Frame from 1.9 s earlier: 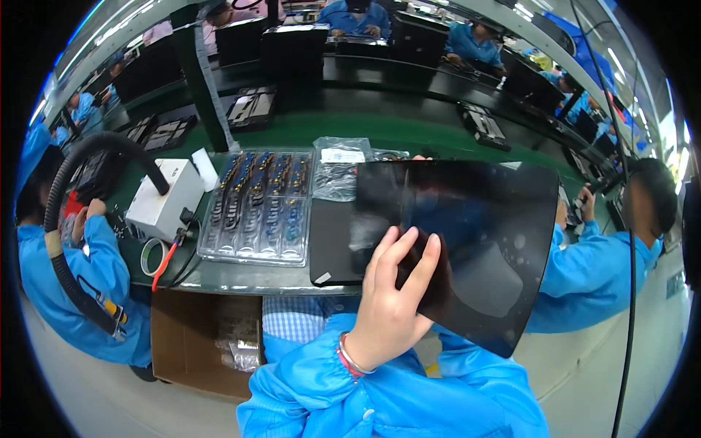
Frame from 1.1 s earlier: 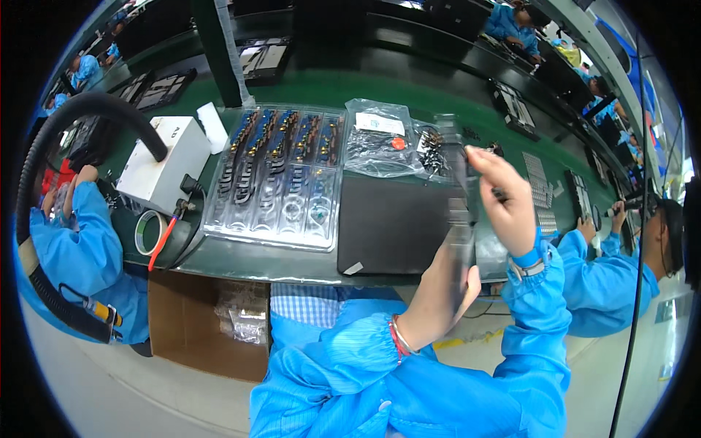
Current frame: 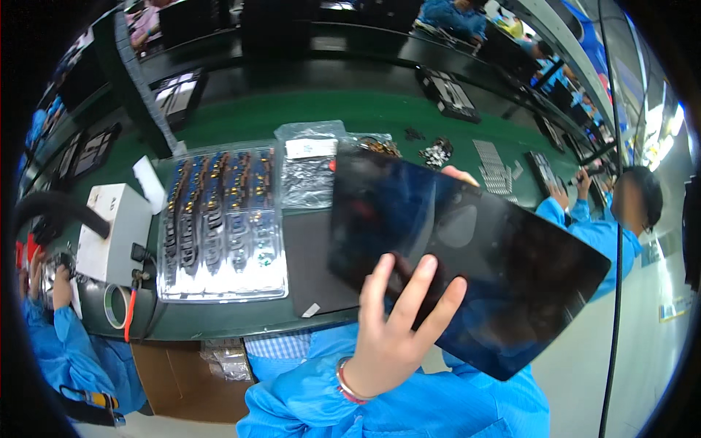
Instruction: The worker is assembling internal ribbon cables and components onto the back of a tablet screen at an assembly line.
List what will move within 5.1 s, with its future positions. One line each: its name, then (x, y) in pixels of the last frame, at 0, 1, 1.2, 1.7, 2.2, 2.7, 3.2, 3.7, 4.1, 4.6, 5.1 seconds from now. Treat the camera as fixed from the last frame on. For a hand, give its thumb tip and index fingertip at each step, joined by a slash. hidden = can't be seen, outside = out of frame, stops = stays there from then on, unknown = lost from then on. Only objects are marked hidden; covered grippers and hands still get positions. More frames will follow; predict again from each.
tablet screen assembly: (460, 254) (429, 330) (425, 330) (423, 329) (459, 299) (309, 286) (350, 263) (361, 260) (362, 258) (326, 88) (288, 92)
black tweezers: hidden (568, 277) (561, 276) (551, 280) (508, 209) (360, 185) (375, 228) (381, 244) (368, 183) (355, 125) (345, 86)
black foam pad: (312, 263) (312, 263) (312, 263) (312, 263) (312, 263) (312, 263) (340, 284) (361, 299) (374, 308) (333, 124) (289, 112)
left hand: (433, 314)/(469, 288) (401, 380)/(442, 373) (400, 379)/(440, 372) (400, 381)/(439, 373) (406, 347)/(440, 316) (370, 324)/(370, 343) (378, 297)/(381, 275) (368, 363)/(375, 345) (312, 327)/(296, 303) (279, 330)/(255, 287) (245, 347)/(238, 323)
right hand: (508, 123)/(477, 109) (503, 305)/(520, 284) (495, 304)/(515, 284) (494, 302)/(507, 289) (450, 217)/(458, 212) (334, 195)/(326, 180) (380, 228)/(364, 211) (400, 231)/(380, 207) (439, 274)/(441, 254) (415, 113)/(410, 118) (329, 87)/(336, 97)

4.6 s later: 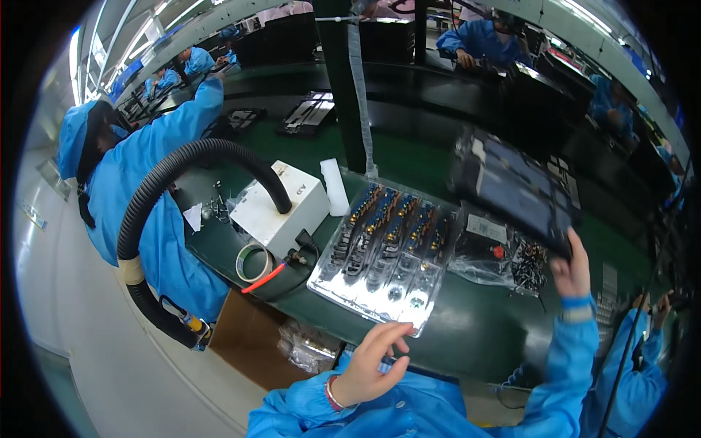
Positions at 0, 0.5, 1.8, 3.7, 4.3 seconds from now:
tablet screen assembly: (515, 188) (471, 162) (416, 147) stops
tablet screen assembly: (563, 178) (563, 178) (503, 236) (478, 326) (476, 324)
black tweezers: (518, 218) (518, 175) hidden (497, 286) (492, 285)
black foam pad: (506, 215) (468, 178) hidden hidden hidden
left hand: (402, 358)/(409, 322) (358, 355)/(365, 335) (482, 281)/(467, 252) (469, 308)/(469, 279) (463, 308)/(469, 281)
right hand: (568, 231)/(563, 234) (505, 171)/(508, 182) (535, 291)/(531, 290) (483, 284)/(483, 271) (480, 285)/(479, 272)

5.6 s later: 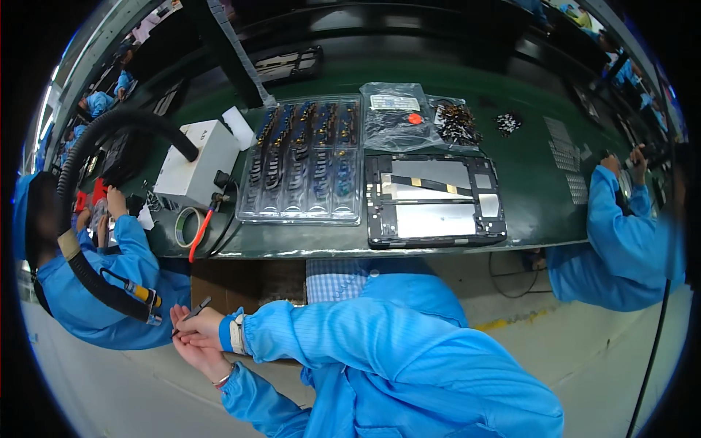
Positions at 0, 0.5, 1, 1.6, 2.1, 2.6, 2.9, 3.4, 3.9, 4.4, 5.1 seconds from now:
black tweezers: (192, 314) (199, 301) (494, 152) (473, 159) (476, 159) (476, 161) (475, 163) (476, 156) (489, 191) (502, 236) (442, 175)
left hand: (175, 328)/(171, 305) (174, 326)/(171, 304) (394, 217)/(398, 192) (429, 185)/(427, 158) (432, 185)/(432, 155) (430, 185)/(426, 153) (430, 185)/(427, 153) (426, 186)/(424, 153) (298, 132)/(298, 120) (303, 117)/(299, 110) (390, 229)/(398, 223)
right hand: (177, 322)/(177, 321) (179, 312)/(178, 313) (467, 161)/(462, 149) (455, 166)/(451, 156) (459, 167)/(454, 157) (459, 169)/(453, 158) (459, 170)/(453, 160) (460, 163)/(456, 152) (531, 203)/(524, 212) (481, 240)/(473, 240) (402, 187)/(392, 182)

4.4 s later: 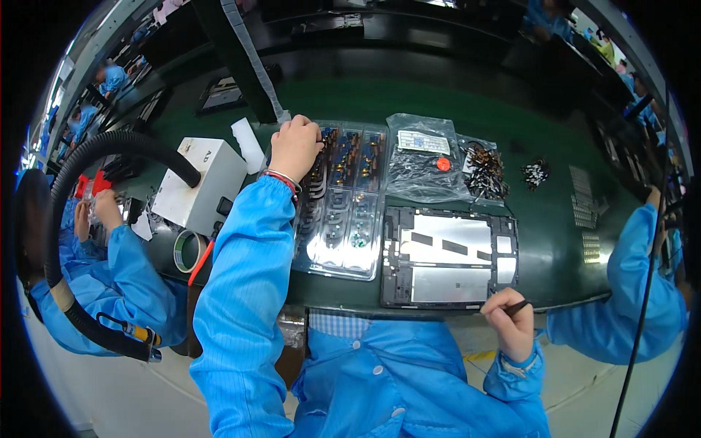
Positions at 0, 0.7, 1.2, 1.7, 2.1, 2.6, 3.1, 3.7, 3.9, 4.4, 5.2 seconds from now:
black tweezers: (513, 309) (466, 248) (455, 304) (430, 339) (426, 321) (421, 318) (442, 298) (451, 305) (474, 297) (501, 290) (470, 240)
black ribbon cable: hidden (426, 250) (438, 248) (397, 311) (401, 292) (397, 292) (394, 271) (409, 283) (431, 274) (467, 267) (458, 216)
left hand: (316, 143)/(313, 135) (404, 308)/(414, 305) (413, 280)/(423, 265) (361, 298)/(370, 293) (245, 322)/(242, 318) (377, 268)/(378, 247) (390, 275)/(388, 259) (365, 246)/(366, 234) (339, 156)/(337, 151) (339, 144)/(339, 143) (444, 232)/(452, 182)
right hand: (490, 310)/(483, 309) (421, 257)/(411, 248) (422, 283)/(424, 270) (405, 324)/(402, 311) (399, 321)/(392, 310) (391, 320)/(385, 309) (395, 286)/(400, 273) (411, 282)/(413, 273) (433, 276)/(436, 268) (472, 269)/(477, 263) (471, 234)/(466, 214)

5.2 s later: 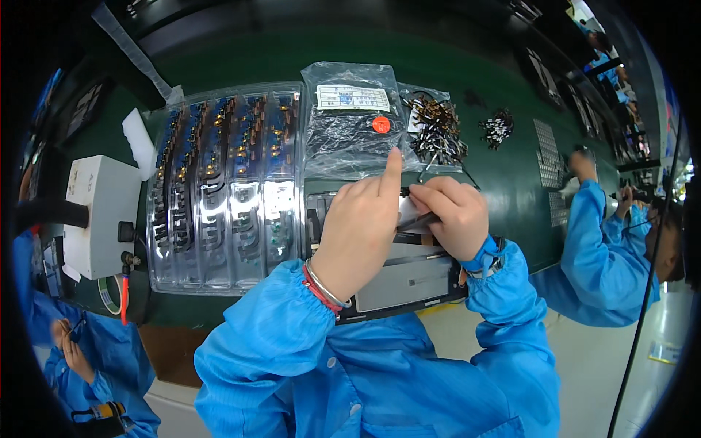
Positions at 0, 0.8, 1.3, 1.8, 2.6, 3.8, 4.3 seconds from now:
tablet screen assembly: (396, 252) (405, 251) (404, 250) (402, 250) (405, 252) (407, 275) (529, 368)
black tweezers: (422, 221) (496, 205) (502, 213) (491, 209) (491, 219) (423, 217) hidden
black ribbon cable: (404, 193) (437, 194) (442, 205) (440, 205) (463, 211) (409, 275) hidden
left hand: (387, 215)/(395, 152) (397, 222)/(417, 173) (382, 230)/(405, 187) (378, 232)/(404, 202) (410, 231)/(408, 225) (419, 322)/(424, 300) (457, 374)/(498, 362)
right hand: (422, 211)/(414, 190) (478, 206)/(474, 181) (479, 205)/(483, 192) (475, 203)/(479, 189) (486, 201)/(492, 186) (431, 226)/(411, 206) (505, 272)/(547, 218)

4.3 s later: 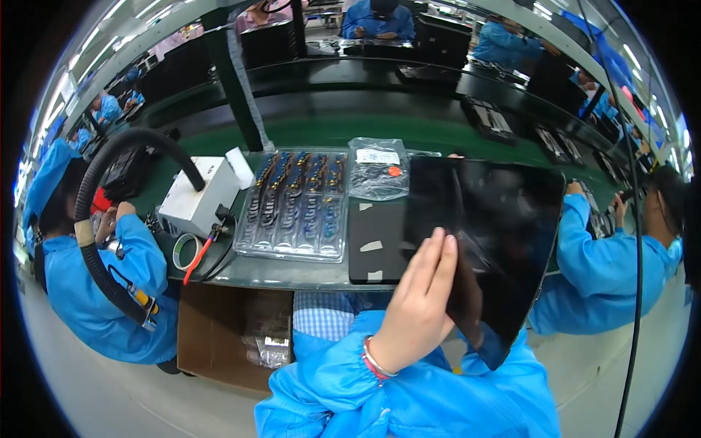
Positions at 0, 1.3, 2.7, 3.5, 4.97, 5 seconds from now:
tablet screen assembly: (482, 246) (402, 235) (344, 101) (307, 104) stops
black tweezers: hidden (423, 230) (407, 98) (413, 101) (491, 238) (495, 229)
black foam pad: (381, 241) (381, 241) (357, 133) (318, 121) hidden hidden
left hand: (445, 295)/(451, 237) (430, 274)/(434, 263) (293, 279)/(284, 261) (291, 277)/(273, 259) (286, 267)/(285, 246) (286, 267)/(286, 247)
right hand: (454, 206)/(463, 167) (437, 228)/(418, 205) (394, 103)/(397, 108) (409, 118)/(404, 112) (466, 224)/(462, 224) (471, 211)/(466, 210)

